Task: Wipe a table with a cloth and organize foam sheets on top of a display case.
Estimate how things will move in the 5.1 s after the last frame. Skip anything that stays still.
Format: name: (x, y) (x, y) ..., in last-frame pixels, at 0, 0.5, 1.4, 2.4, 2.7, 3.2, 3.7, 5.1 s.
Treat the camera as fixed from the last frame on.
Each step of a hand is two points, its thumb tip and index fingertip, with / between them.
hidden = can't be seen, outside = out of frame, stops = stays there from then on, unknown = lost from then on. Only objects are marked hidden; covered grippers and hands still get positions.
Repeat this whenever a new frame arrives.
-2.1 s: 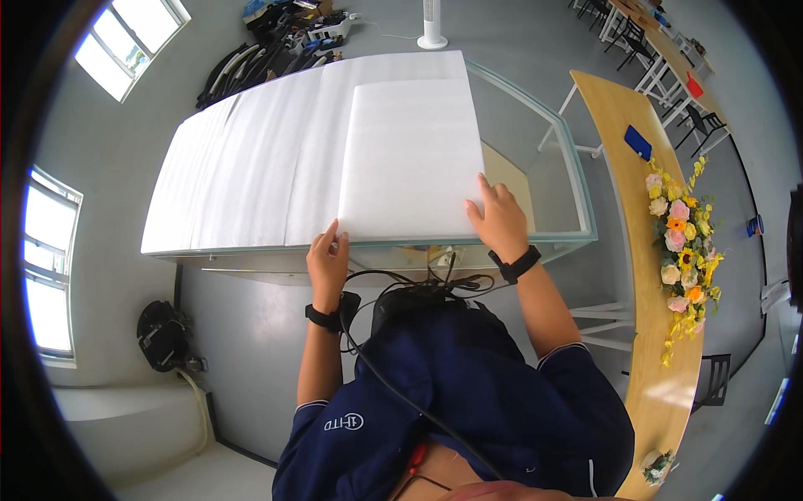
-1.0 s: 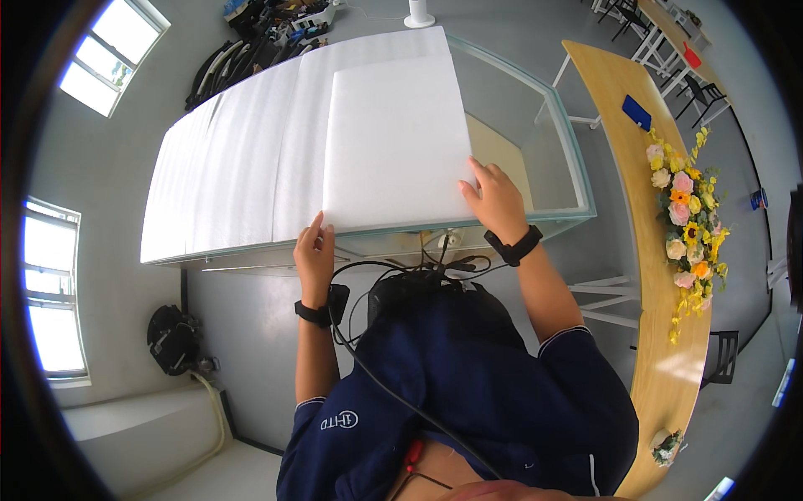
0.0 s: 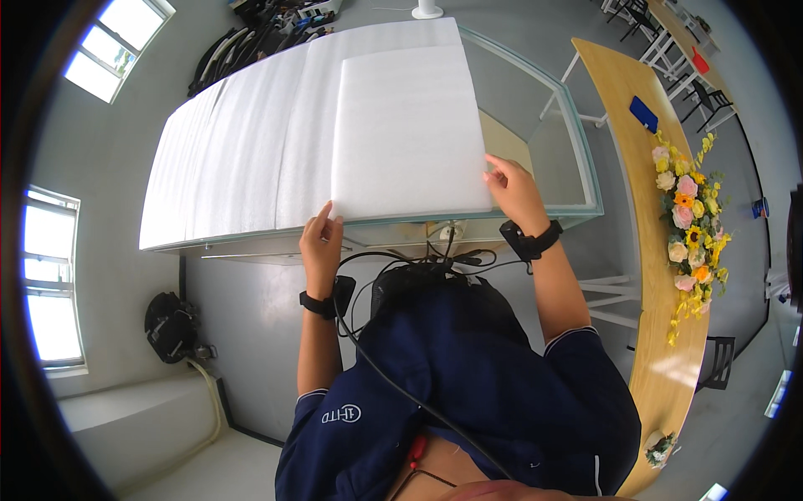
small white foam sheet: (409, 130) (404, 131) (419, 131) (305, 151) (257, 164) (242, 149) (253, 155) (242, 156)
large white foam sheet: (374, 115) (374, 115) (380, 128) (297, 135) (274, 143) (263, 137) (270, 147) (242, 135)
left hand: (338, 220)/(330, 204) (346, 220)/(336, 206) (299, 232)/(295, 215) (244, 260)/(226, 242) (221, 255)/(210, 238) (213, 234)/(216, 229) (220, 233)/(223, 228) (203, 248)/(204, 240)
right hand: (486, 176)/(487, 157) (497, 145)/(498, 138) (502, 186)/(499, 184) (400, 216)/(405, 190) (343, 217)/(354, 188) (308, 179)/(318, 160) (308, 180)/(321, 163) (282, 198)/(300, 177)

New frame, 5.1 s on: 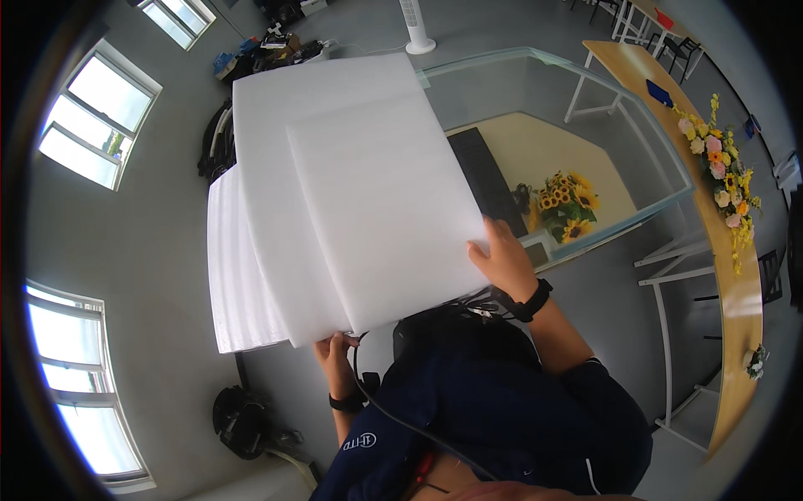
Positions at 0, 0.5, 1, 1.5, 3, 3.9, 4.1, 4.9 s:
small white foam sheet: (386, 207) (375, 198) (409, 199) (376, 200) (396, 211) (393, 213) (396, 214) (399, 207)
large white foam sheet: (345, 188) (295, 129) (347, 155) (328, 157) (365, 200) (362, 199) stops
left hand: (339, 333)/(333, 322) (332, 346)/(329, 333) (312, 433)/(234, 373) (378, 305)/(355, 261) (285, 266)/(288, 260) (290, 266)/(288, 260) (321, 272)/(310, 258) (338, 271)/(325, 249)

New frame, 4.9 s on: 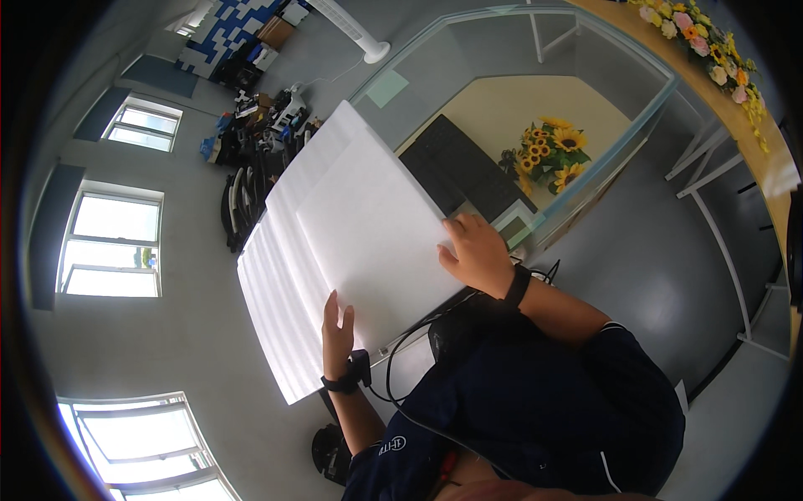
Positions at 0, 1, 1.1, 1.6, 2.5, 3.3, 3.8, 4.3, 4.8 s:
small white foam sheet: (375, 235) (378, 233) (379, 235) (379, 234) (379, 224) (460, 267) (461, 283) (420, 294) (298, 319)
large white foam sheet: (353, 228) (361, 228) (361, 228) (361, 228) (352, 230) (419, 251) (416, 260) (374, 262) (303, 287)
left hand: (350, 308)/(334, 292) (366, 308)/(348, 289) (371, 307)/(351, 288) unknown
right hand: (446, 247)/(449, 225) (449, 239)/(455, 209) (452, 235)/(461, 201) (451, 236)/(453, 226) (445, 238)/(454, 216) (566, 311)/(558, 298) (551, 328)/(550, 308) (520, 344)/(521, 313) (385, 340)/(388, 310)

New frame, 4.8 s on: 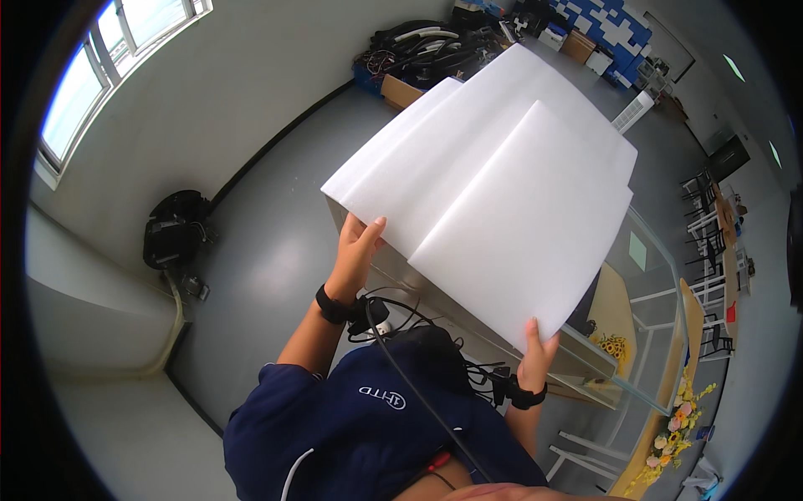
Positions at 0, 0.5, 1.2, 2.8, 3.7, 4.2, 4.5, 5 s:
small white foam sheet: (533, 223) (475, 184) (476, 195) (470, 198) (464, 211) stops
large white foam sheet: (499, 189) (456, 180) (456, 185) (454, 180) (446, 177) stops
left hand: (385, 223)/(383, 208) (327, 198)/(325, 190) (326, 199)/(327, 185) (371, 219)/(375, 188) (339, 171)/(338, 155) stops
right hand: (534, 320)/(544, 307) (509, 261)/(517, 254) (499, 266)/(505, 260) (504, 267)/(511, 261) (496, 263)/(501, 265) stops

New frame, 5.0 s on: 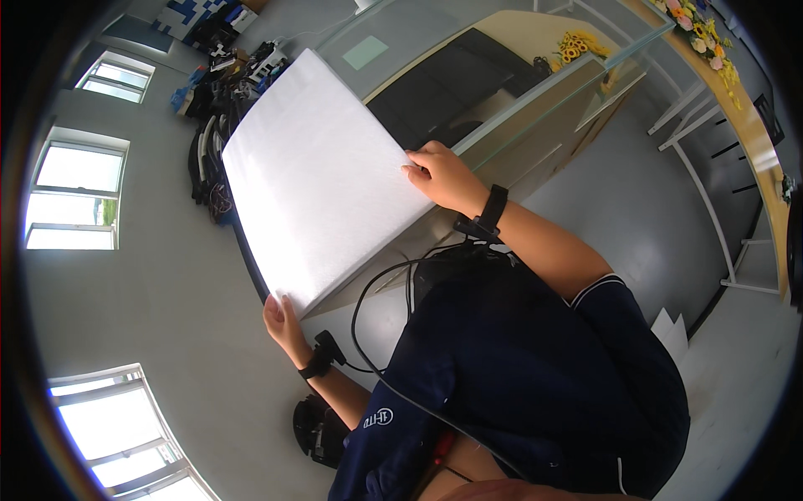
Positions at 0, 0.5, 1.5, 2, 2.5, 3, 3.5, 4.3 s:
left hand: (281, 298)/(272, 295) (285, 299)/(275, 296) (286, 300)/(277, 297) (280, 303)/(272, 299) (284, 300)/(274, 297) (285, 301)/(273, 298) (285, 301)/(274, 298) (317, 287)/(304, 275)
right hand: (406, 170)/(410, 160) (411, 165)/(416, 159) (415, 167)/(407, 153) (424, 182)/(415, 169) (428, 180)/(422, 168) (425, 174)/(414, 163) (431, 173)/(416, 162) (418, 187)/(420, 167)

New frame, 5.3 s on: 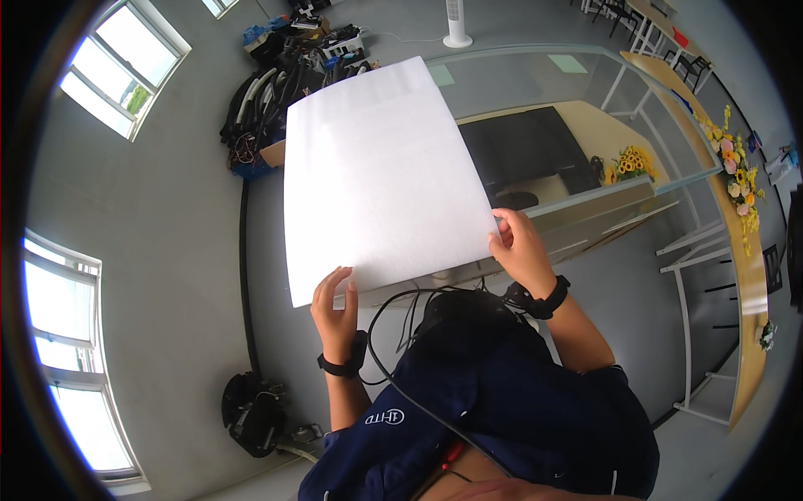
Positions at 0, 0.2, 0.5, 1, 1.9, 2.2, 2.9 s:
small white foam sheet: (401, 189) (404, 190) (404, 186) (405, 185) (433, 175) (648, 196) (673, 459)
large white foam sheet: (380, 179) (380, 179) (380, 179) (379, 175) (406, 154) (631, 150) (684, 456)
large white foam sheet: hidden hidden hidden (370, 180) (404, 151) (642, 154) (680, 456)
left hand: (351, 284)/(347, 273) (352, 285)/(348, 274) (357, 283)/(353, 271) (366, 277)/(360, 264) (348, 278)/(347, 269) (408, 264)/(408, 250) (649, 357)/(659, 345)
right hand: (493, 237)/(496, 214) (494, 238)/(497, 217) (494, 234)/(498, 212) (480, 205)/(477, 197) (494, 245)/(491, 206) (657, 308)/(658, 268) (633, 482)/(636, 487)

